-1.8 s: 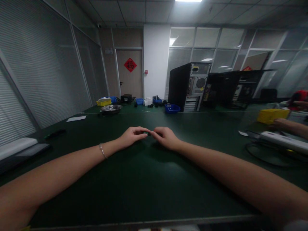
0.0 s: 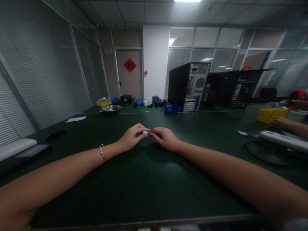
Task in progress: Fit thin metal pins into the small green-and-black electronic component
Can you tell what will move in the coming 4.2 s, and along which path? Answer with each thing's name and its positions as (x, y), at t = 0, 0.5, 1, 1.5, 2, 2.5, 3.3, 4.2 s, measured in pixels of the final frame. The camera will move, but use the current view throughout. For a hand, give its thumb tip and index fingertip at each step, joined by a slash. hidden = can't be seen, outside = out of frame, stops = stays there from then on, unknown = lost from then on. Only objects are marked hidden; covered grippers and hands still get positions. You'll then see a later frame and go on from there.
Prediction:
left hand: (147, 135)/(152, 131) (147, 135)/(151, 132) (146, 135)/(150, 131) (146, 135)/(151, 132) (149, 141)/(152, 146) (151, 144)/(147, 140) (147, 142)/(147, 137) (148, 143)/(149, 135)
right hand: (152, 135)/(151, 138) (151, 135)/(151, 138) (151, 136)/(150, 138) (151, 136)/(151, 139) (151, 135)/(151, 139) (152, 138)/(151, 139) (153, 147)/(153, 143) (152, 140)/(154, 139)

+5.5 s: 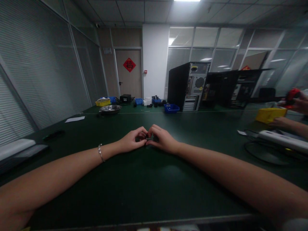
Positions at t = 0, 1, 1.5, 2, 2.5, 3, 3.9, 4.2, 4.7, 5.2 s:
small green-and-black electronic component: (146, 139) (145, 137) (144, 133) (144, 135) (144, 135) (145, 135) (144, 133) stops
left hand: (147, 142)/(150, 138) (145, 141)/(149, 136) (146, 135)/(149, 132) (146, 138)/(149, 133) (146, 138)/(150, 135) (146, 137)/(149, 134) (144, 133)/(145, 131) (145, 133)/(143, 129) (145, 136)/(143, 130) (145, 136)/(147, 129)
right hand: (149, 144)/(150, 138) (150, 133)/(152, 139) (149, 136)/(152, 140) (149, 135)/(153, 140) (149, 136)/(152, 140) (149, 137)/(152, 140) (149, 139)/(150, 142) stops

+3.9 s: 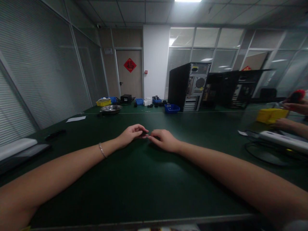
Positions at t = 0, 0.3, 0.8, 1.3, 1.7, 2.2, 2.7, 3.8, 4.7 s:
thin metal pin: (146, 137) (146, 137) (146, 137) (147, 137) (147, 136) (148, 135) (147, 135) (151, 131) (150, 133)
right hand: (150, 139)/(150, 142) (150, 140)/(149, 142) (149, 140)/(150, 143) (149, 140)/(150, 142) (150, 139)/(151, 142) (150, 138)/(152, 141) (150, 137)/(152, 140) stops

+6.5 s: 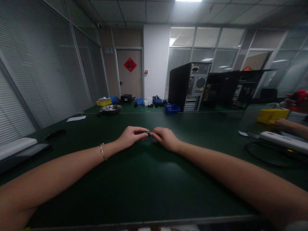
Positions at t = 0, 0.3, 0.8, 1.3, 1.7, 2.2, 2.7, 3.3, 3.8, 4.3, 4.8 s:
thin metal pin: (150, 132) (150, 131) (148, 133) (149, 131) (148, 134) (149, 134) (149, 133) (149, 131) (150, 132) (149, 134) (150, 139)
left hand: (147, 136)/(150, 132) (147, 134)/(148, 130) (147, 132)/(150, 131) (148, 138)/(149, 132) (146, 135)/(145, 130) (147, 138)/(149, 133) (148, 137)/(150, 132) (147, 135)/(149, 130) (149, 139)/(149, 144) (150, 143)/(147, 139) (145, 146)/(149, 137)
right hand: (152, 135)/(153, 138) (152, 134)/(154, 137) (151, 136)/(149, 138) (151, 135)/(150, 136) (151, 136)/(151, 139) (151, 137)/(151, 139) (152, 136)/(152, 139) (152, 135)/(152, 139) (152, 134)/(152, 138) (151, 137)/(151, 139) (152, 146)/(148, 139)

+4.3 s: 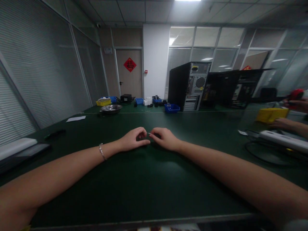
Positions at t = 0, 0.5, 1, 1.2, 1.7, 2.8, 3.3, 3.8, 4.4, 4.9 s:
thin metal pin: (149, 133) (150, 138) (149, 139) (149, 138) (149, 139) hidden hidden hidden (150, 126) (148, 132)
left hand: (149, 143)/(147, 138) (145, 146)/(148, 137) (146, 145)/(150, 136) (146, 144)/(150, 135) (147, 143)/(150, 137) (149, 142)/(150, 133) (149, 137)/(149, 133) (147, 137)/(148, 133) (147, 133)/(148, 130) (146, 135)/(150, 130)
right hand: (151, 137)/(151, 138) (152, 145)/(147, 139) (152, 145)/(149, 140) (152, 146)/(148, 140) (152, 147)/(149, 139) (152, 139)/(150, 130) (150, 139)/(148, 133) (151, 137)/(150, 130) (152, 131)/(151, 132) (150, 136)/(150, 137)

